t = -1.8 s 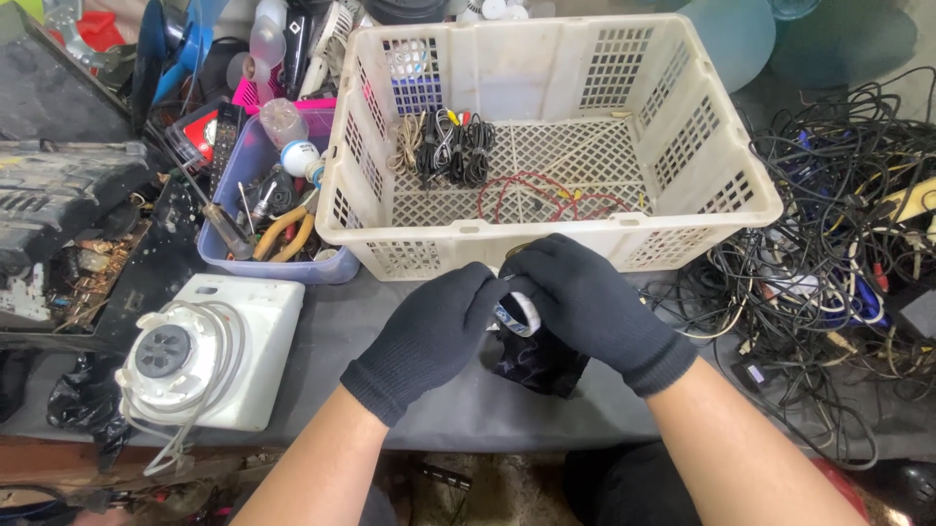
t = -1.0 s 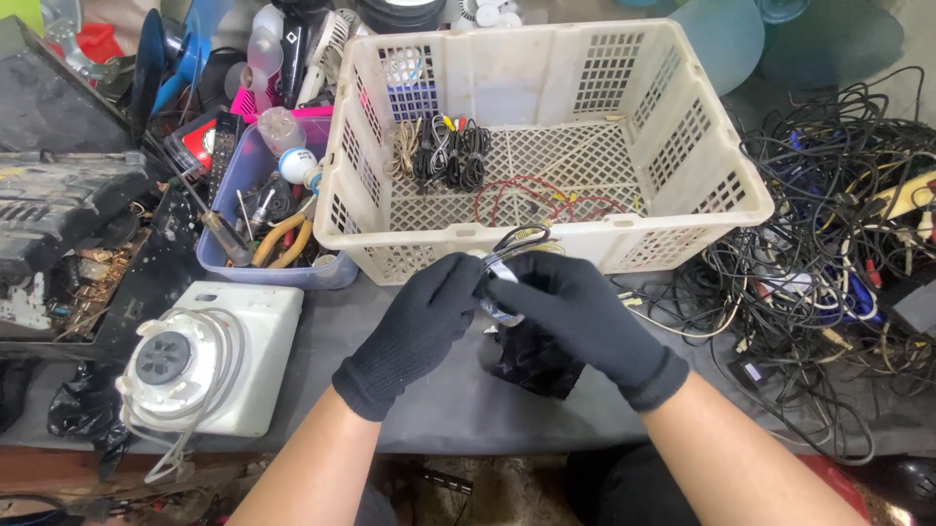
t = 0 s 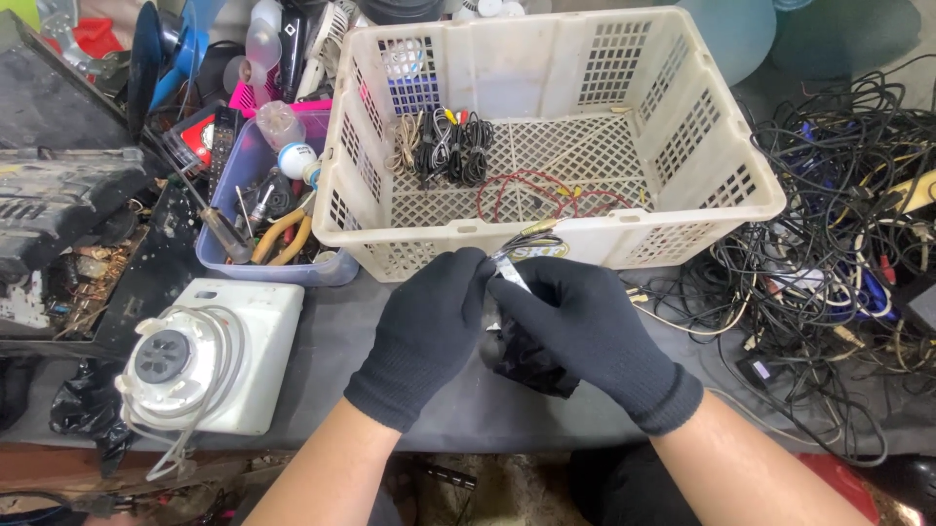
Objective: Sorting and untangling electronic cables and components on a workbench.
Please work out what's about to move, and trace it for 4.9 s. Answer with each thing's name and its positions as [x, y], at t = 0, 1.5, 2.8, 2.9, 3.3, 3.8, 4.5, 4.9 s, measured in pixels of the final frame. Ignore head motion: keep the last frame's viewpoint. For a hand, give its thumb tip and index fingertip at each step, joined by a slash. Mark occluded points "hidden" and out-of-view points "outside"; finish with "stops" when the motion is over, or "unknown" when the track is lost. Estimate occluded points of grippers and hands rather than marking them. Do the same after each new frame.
small black cable bundle: [503, 253] [503, 251] [525, 249] [528, 247] [556, 227] [546, 209] stops
white and blue tape roll: [513, 288] [514, 286] [547, 298] [550, 292] [557, 271] [539, 254] [542, 259] [546, 251]
left hand: [487, 271]/[482, 279] [493, 269]/[489, 252] [504, 277]/[512, 238] [515, 263]/[524, 240] [537, 231]/[537, 218] [529, 206]/[541, 190] [524, 222]/[530, 206] [514, 220]/[540, 196]
right hand: [493, 277]/[512, 301] [497, 282]/[510, 283] [547, 269]/[530, 272] [531, 258]/[515, 255] [522, 269]/[515, 273] [525, 258]/[519, 278] [534, 262]/[521, 266] [532, 265]/[523, 273]

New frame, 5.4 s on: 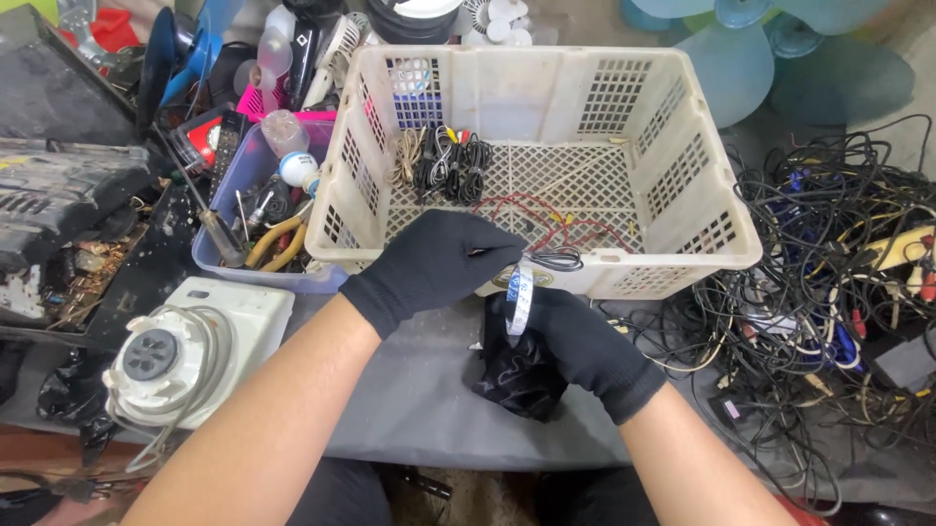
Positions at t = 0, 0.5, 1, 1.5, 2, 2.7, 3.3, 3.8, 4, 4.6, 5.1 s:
pale yellow utility knife: hidden hidden hidden hidden hidden [596, 342] [608, 318] [577, 287] [566, 277] stops
left hand: [515, 252]/[526, 239] [523, 248]/[526, 240] [524, 251]/[521, 242] [524, 249]/[524, 244] [523, 254]/[522, 244] [521, 253]/[523, 248] [522, 248]/[523, 245] [523, 249]/[526, 246] [520, 250]/[524, 244] [515, 248]/[496, 268] [516, 249]/[506, 264]
right hand: [504, 309]/[494, 306] [489, 327]/[491, 302] [495, 300]/[491, 293] [495, 300]/[492, 291] [544, 305]/[539, 310] [589, 352]/[585, 326] [628, 336]/[627, 324] [598, 301]/[591, 283] [590, 285]/[584, 276] [575, 287]/[579, 289] [581, 284]/[582, 284]

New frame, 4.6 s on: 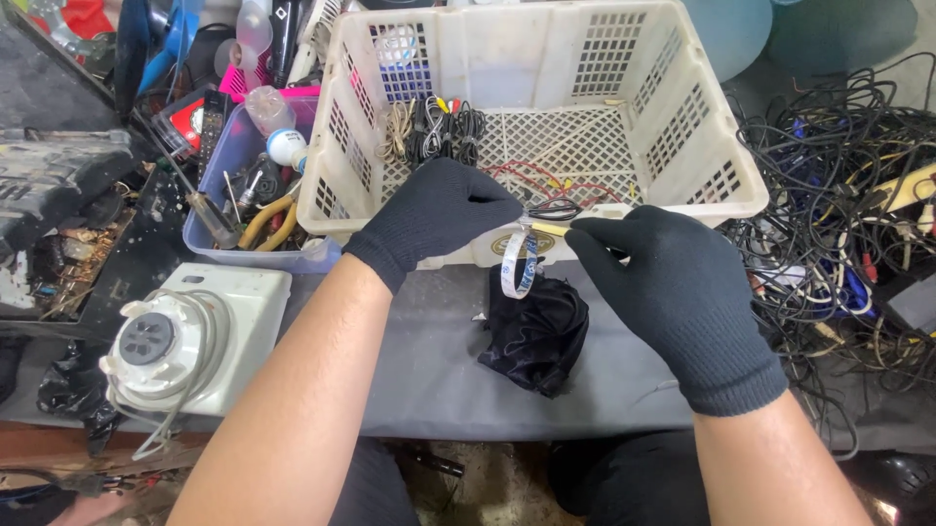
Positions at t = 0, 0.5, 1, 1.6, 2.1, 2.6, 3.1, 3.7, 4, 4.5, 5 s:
pale yellow utility knife: [560, 231] [565, 232] [599, 201] [535, 250] [543, 248] [580, 215] [573, 238] stops
left hand: [513, 206]/[495, 228] [514, 207]/[505, 224] [520, 207]/[528, 195] [514, 222]/[524, 200] [522, 218]/[525, 199] [520, 208]/[530, 197] [515, 211]/[525, 201] stops
right hand: [578, 238]/[581, 242] [583, 235]/[584, 237] [577, 237]/[581, 250] [509, 282]/[529, 309] [531, 272]/[547, 300] [594, 227]/[589, 229] [582, 235]/[589, 232] [575, 238]/[584, 230] [577, 241]/[588, 231] [579, 244]/[591, 239] [582, 245]/[596, 242]

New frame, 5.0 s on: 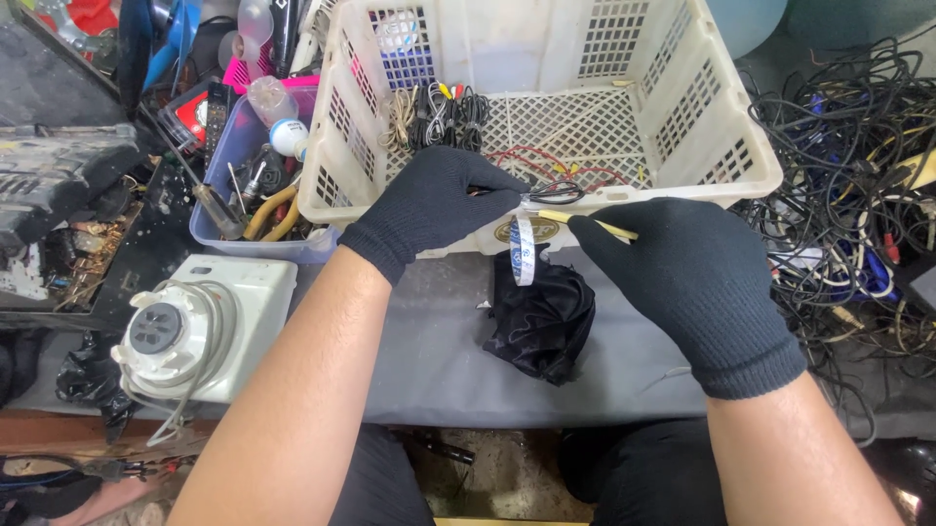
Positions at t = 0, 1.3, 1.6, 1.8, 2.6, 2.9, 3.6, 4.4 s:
small black cable bundle: [526, 194] [523, 185] [522, 181] [520, 176] [487, 200] [458, 200] [470, 206] [481, 216]
pale yellow utility knife: [579, 222] [611, 231] [579, 260] [568, 266] hidden hidden hidden hidden
left hand: [517, 195]/[524, 191] [510, 188]/[518, 184] [510, 180]/[520, 171] [513, 175]/[524, 165] [482, 202]/[490, 187] [449, 200]/[469, 175] [483, 215]/[496, 168] [477, 210]/[492, 205]
right hand: [582, 228]/[598, 225] [612, 235]/[619, 244] [585, 267]/[587, 253] [575, 273]/[570, 252] [504, 198]/[494, 178] [468, 199]/[456, 187] [492, 203]/[482, 186] [487, 217]/[485, 212]

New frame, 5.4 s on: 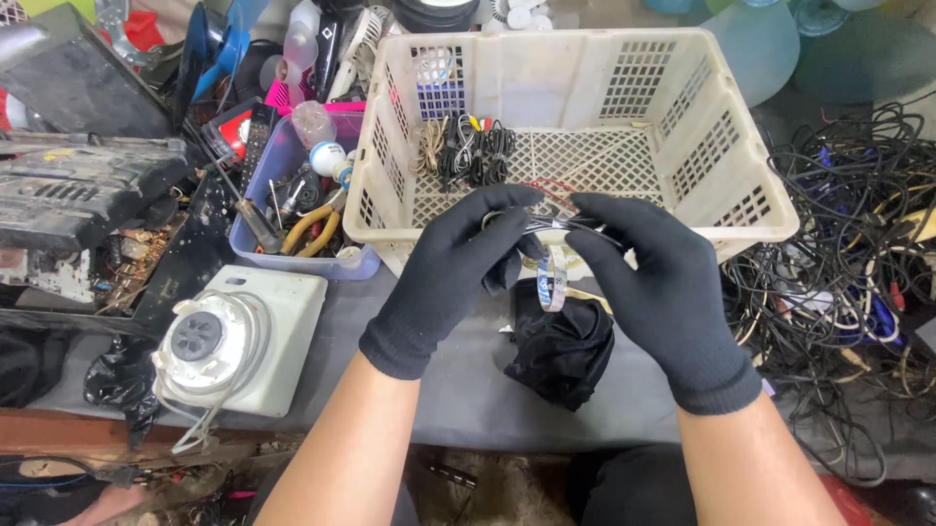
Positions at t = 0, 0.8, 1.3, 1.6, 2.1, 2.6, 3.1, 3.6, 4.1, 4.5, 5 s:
small black cable bundle: [550, 224] [503, 185] [534, 140] [531, 169] [510, 140] [503, 141] [517, 152] [527, 137] [421, 138] [414, 130] [421, 133]
left hand: [520, 215]/[542, 204] [474, 198]/[469, 159] [483, 194]/[465, 204] [479, 197]/[477, 198] [476, 193]/[476, 200] [475, 196]/[473, 201] [473, 191]/[472, 199] [473, 192]/[474, 200] [468, 194]/[458, 212] [468, 186]/[459, 208] [483, 193]/[469, 201]
right hand: [574, 238]/[576, 206] [548, 190]/[536, 172] [547, 96]/[544, 87] [535, 131]/[537, 146] [479, 184]/[499, 138] [487, 182]/[484, 149] [532, 182]/[535, 184] [516, 162]/[520, 143] [428, 163]/[447, 167] [429, 158]/[416, 157] [448, 130]/[460, 131]

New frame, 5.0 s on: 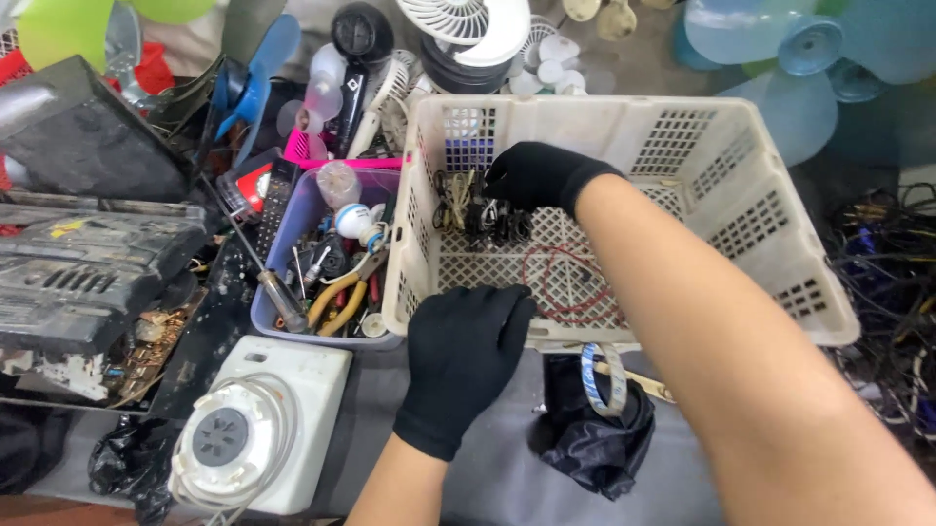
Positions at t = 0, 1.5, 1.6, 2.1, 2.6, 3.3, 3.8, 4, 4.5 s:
thin loose black cable: hidden [867, 369] [879, 372] outside outside outside outside outside outside
left hand: [540, 300]/[521, 302] [849, 387]/[834, 338] [870, 383]/[853, 352] outside outside outside outside outside outside
right hand: [478, 192]/[489, 189] [921, 387]/[912, 368] [918, 386]/[899, 367] [923, 389]/outside [864, 399]/[882, 371] outside outside outside outside

